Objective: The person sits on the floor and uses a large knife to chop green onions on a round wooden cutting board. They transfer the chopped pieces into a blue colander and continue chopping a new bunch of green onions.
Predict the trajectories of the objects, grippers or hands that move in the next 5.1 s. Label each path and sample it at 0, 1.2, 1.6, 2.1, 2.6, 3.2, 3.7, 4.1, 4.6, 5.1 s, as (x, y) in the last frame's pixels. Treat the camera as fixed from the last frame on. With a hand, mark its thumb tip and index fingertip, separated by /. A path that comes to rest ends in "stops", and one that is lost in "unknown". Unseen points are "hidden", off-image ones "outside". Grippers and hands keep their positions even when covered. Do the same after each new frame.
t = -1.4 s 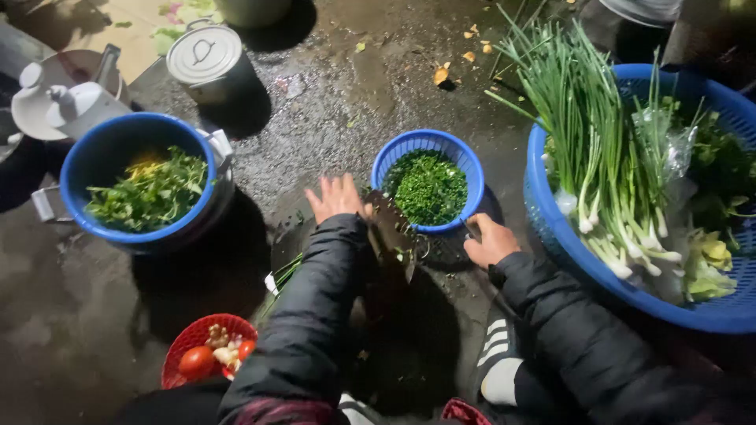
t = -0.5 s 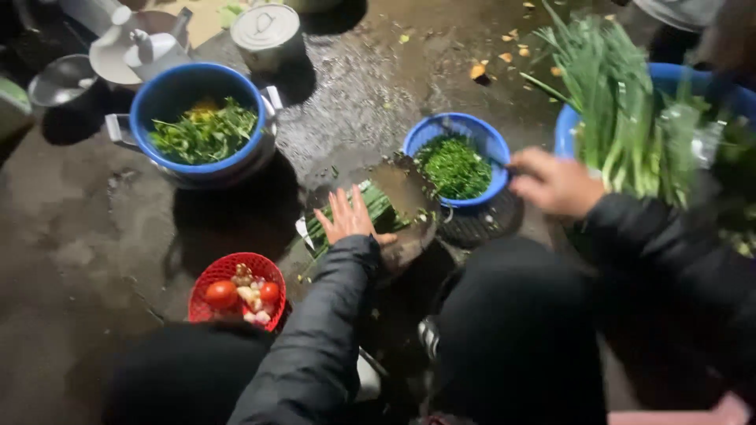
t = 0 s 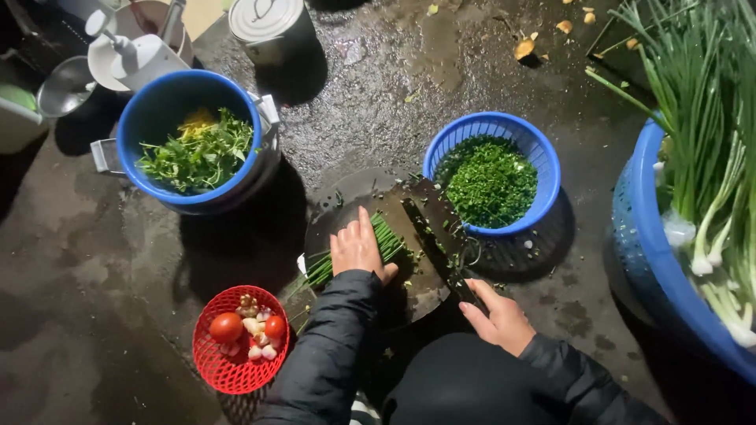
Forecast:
large knife with wooden handle: (435, 249) (420, 236) (421, 233) (404, 227) (429, 250) (417, 234) (398, 230) (422, 242) (429, 244) (427, 222)
left hand: (398, 267)/(359, 208) (404, 255)/(380, 211) (395, 244)/(379, 211) (396, 251)/(378, 213) (396, 240)/(377, 213) (394, 246)/(373, 213) (393, 250)/(373, 215) (403, 267)/(368, 215) (389, 235)/(376, 208) (396, 247)/(374, 213)
right hand: (467, 309)/(468, 278) (452, 288)/(454, 274) (455, 287)/(456, 272) (431, 269)/(433, 251) (460, 300)/(461, 282) (442, 282)/(443, 266) (424, 275)/(426, 260) (456, 294)/(453, 272) (462, 296)/(464, 277) (433, 268)/(432, 253)

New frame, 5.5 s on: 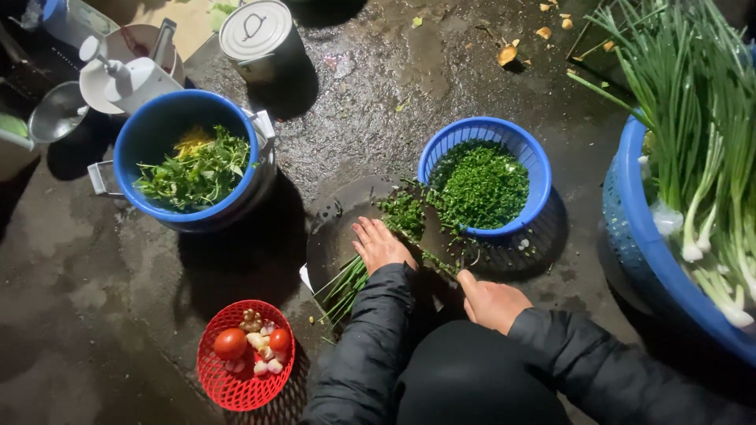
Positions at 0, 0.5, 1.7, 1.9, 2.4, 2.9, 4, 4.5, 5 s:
large knife with wooden handle: (430, 257) (431, 222) (413, 235) (426, 258) (422, 248) (440, 236) (420, 253) (448, 219) (431, 253)
bunch of green onion leaves: (358, 273) (363, 273) (357, 274) (359, 276) (360, 271) (368, 260) (362, 268) stops
left hand: (391, 239)/(373, 218) (392, 252)/(375, 222) (385, 248)/(370, 223) (390, 248)/(371, 225) (384, 252)/(368, 225) (399, 254)/(379, 219) (392, 243)/(376, 223) (395, 247)/(379, 221) (394, 253)/(375, 223)
right hand: (468, 303)/(468, 288) (451, 264)/(453, 254) (450, 286)/(448, 271) (468, 306)/(464, 291) (460, 294)/(454, 273) (472, 287)/(468, 265) (457, 294)/(455, 278) (477, 267)/(475, 244) (474, 302)/(470, 284)

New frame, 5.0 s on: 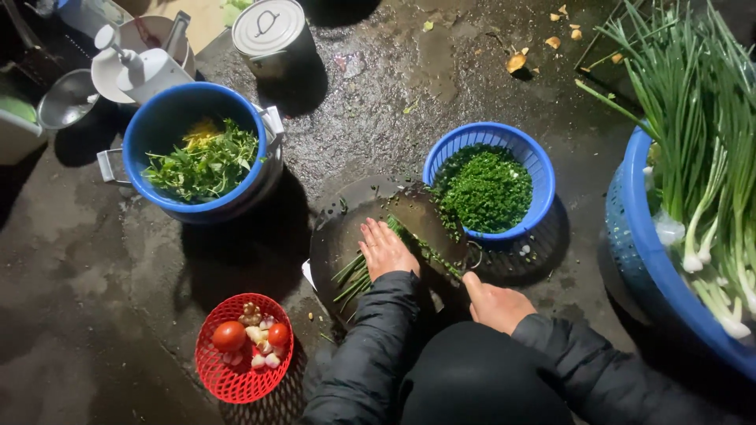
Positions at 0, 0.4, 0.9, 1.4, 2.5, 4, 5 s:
large knife with wooden handle: (435, 255) (408, 232) (403, 237) (448, 220) (424, 248) (407, 245) (425, 240)
left hand: (397, 253)/(379, 223) (393, 252)/(380, 223) (392, 246)/(380, 226) (404, 256)/(379, 223) (394, 258)/(378, 225) (389, 254)/(390, 248) (387, 244)/(389, 239)
right hand: (475, 305)/(472, 288) (440, 270)/(438, 259) (437, 278)/(435, 267) (473, 266)/(471, 249) (456, 294)/(454, 276) (442, 281)/(439, 268) (462, 288)/(459, 269)

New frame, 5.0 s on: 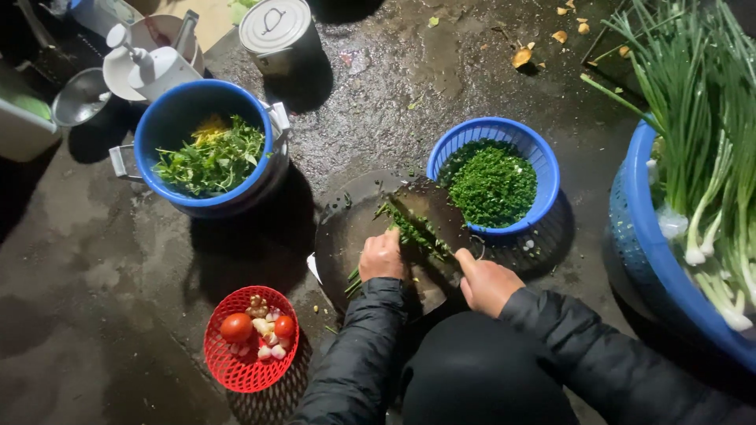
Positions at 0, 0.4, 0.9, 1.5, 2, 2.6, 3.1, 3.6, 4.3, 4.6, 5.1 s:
large knife with wooden handle: (428, 235) (415, 247) (432, 253) (443, 237) (428, 254) (419, 252) (409, 245) (449, 227) (438, 240) (428, 249) (405, 243)
bunch of green onion leaves: (369, 266) (365, 271) (372, 266) (386, 254) (374, 262) (365, 268) (367, 270) (393, 245) (395, 247) (392, 236) (386, 241)
left hand: (391, 239)/(393, 233) (392, 242)/(396, 251) (392, 247)/(394, 244) (428, 263)/(380, 227) (394, 253)/(394, 242) (385, 254)/(388, 253) (386, 251)/(392, 248) (417, 251)/(400, 233) (419, 260)/(392, 230) (399, 254)/(385, 223) (389, 252)/(392, 252)
right hand: (464, 282)/(462, 264) (453, 289)/(453, 279) (472, 290)/(467, 270) (481, 285)/(477, 258) (467, 301)/(464, 283) (453, 294)/(448, 268) (443, 284)/(443, 273) (476, 275)/(477, 252) (469, 288)/(467, 266) (463, 295)/(463, 281) (442, 277)/(436, 265)

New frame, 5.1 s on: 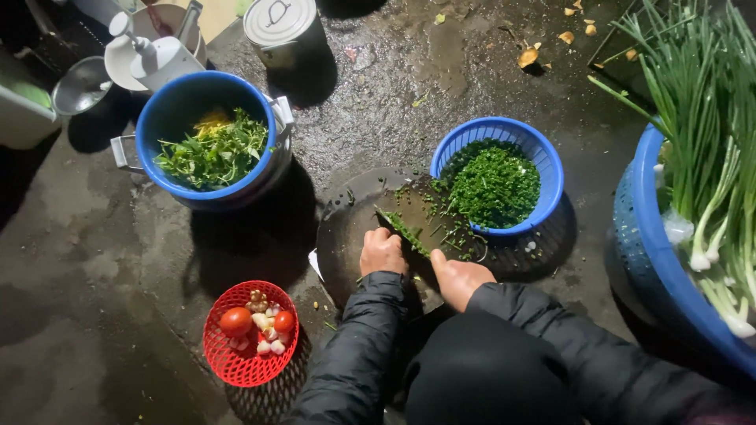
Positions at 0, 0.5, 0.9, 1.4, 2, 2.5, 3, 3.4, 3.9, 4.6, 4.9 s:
large knife with wooden handle: (409, 240) (411, 244) (416, 250) (425, 235) (419, 249) (419, 253) (424, 257) (413, 253) (409, 252) (466, 212) (421, 231)
left hand: (392, 248)/(395, 249) (391, 251)/(393, 251) (391, 250)/(391, 250) (393, 252)/(397, 238) (388, 252)/(391, 253) (387, 254)/(386, 251) (388, 257)/(388, 251) (387, 261)/(385, 255) (380, 260)/(379, 251) (382, 265)/(380, 259) (382, 262)/(383, 258)
right hand: (445, 275)/(439, 263) (451, 282)/(447, 275) (459, 288)/(453, 278) (463, 282)/(461, 268) (462, 291)/(455, 275) (460, 296)/(447, 270) (464, 297)/(453, 272) (455, 295)/(449, 278) (449, 294)/(447, 278) (491, 253)/(494, 244) (448, 265)/(452, 256)

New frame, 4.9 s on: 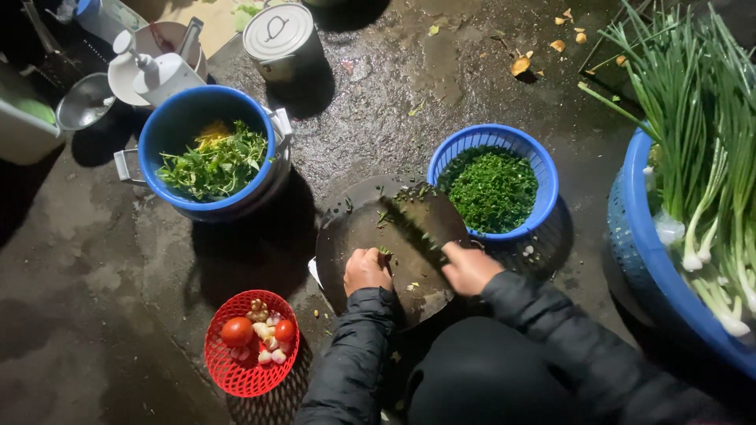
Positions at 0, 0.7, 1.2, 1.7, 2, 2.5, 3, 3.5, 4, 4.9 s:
large knife with wooden handle: (417, 235) (472, 245) (443, 241) (462, 220) (440, 236) (457, 245) stops
bunch of green onion leaves: (383, 255) (380, 255) (284, 232) hidden hidden hidden hidden hidden hidden hidden
left hand: (380, 266)/(381, 263) (386, 265)/(365, 251) (285, 243)/(282, 236) (258, 222)/(260, 222) (277, 222)/(269, 218) (301, 202)/(285, 185) (369, 253)/(380, 222) (336, 239)/(352, 203) (324, 218)/(334, 184) (323, 237)/(334, 205)
right hand: (445, 268)/(449, 259) (499, 293)/(502, 271) (470, 287)/(471, 265) (479, 262)/(481, 234) (455, 283)/(456, 259) (612, 373)/(627, 342) outside outside outside outside

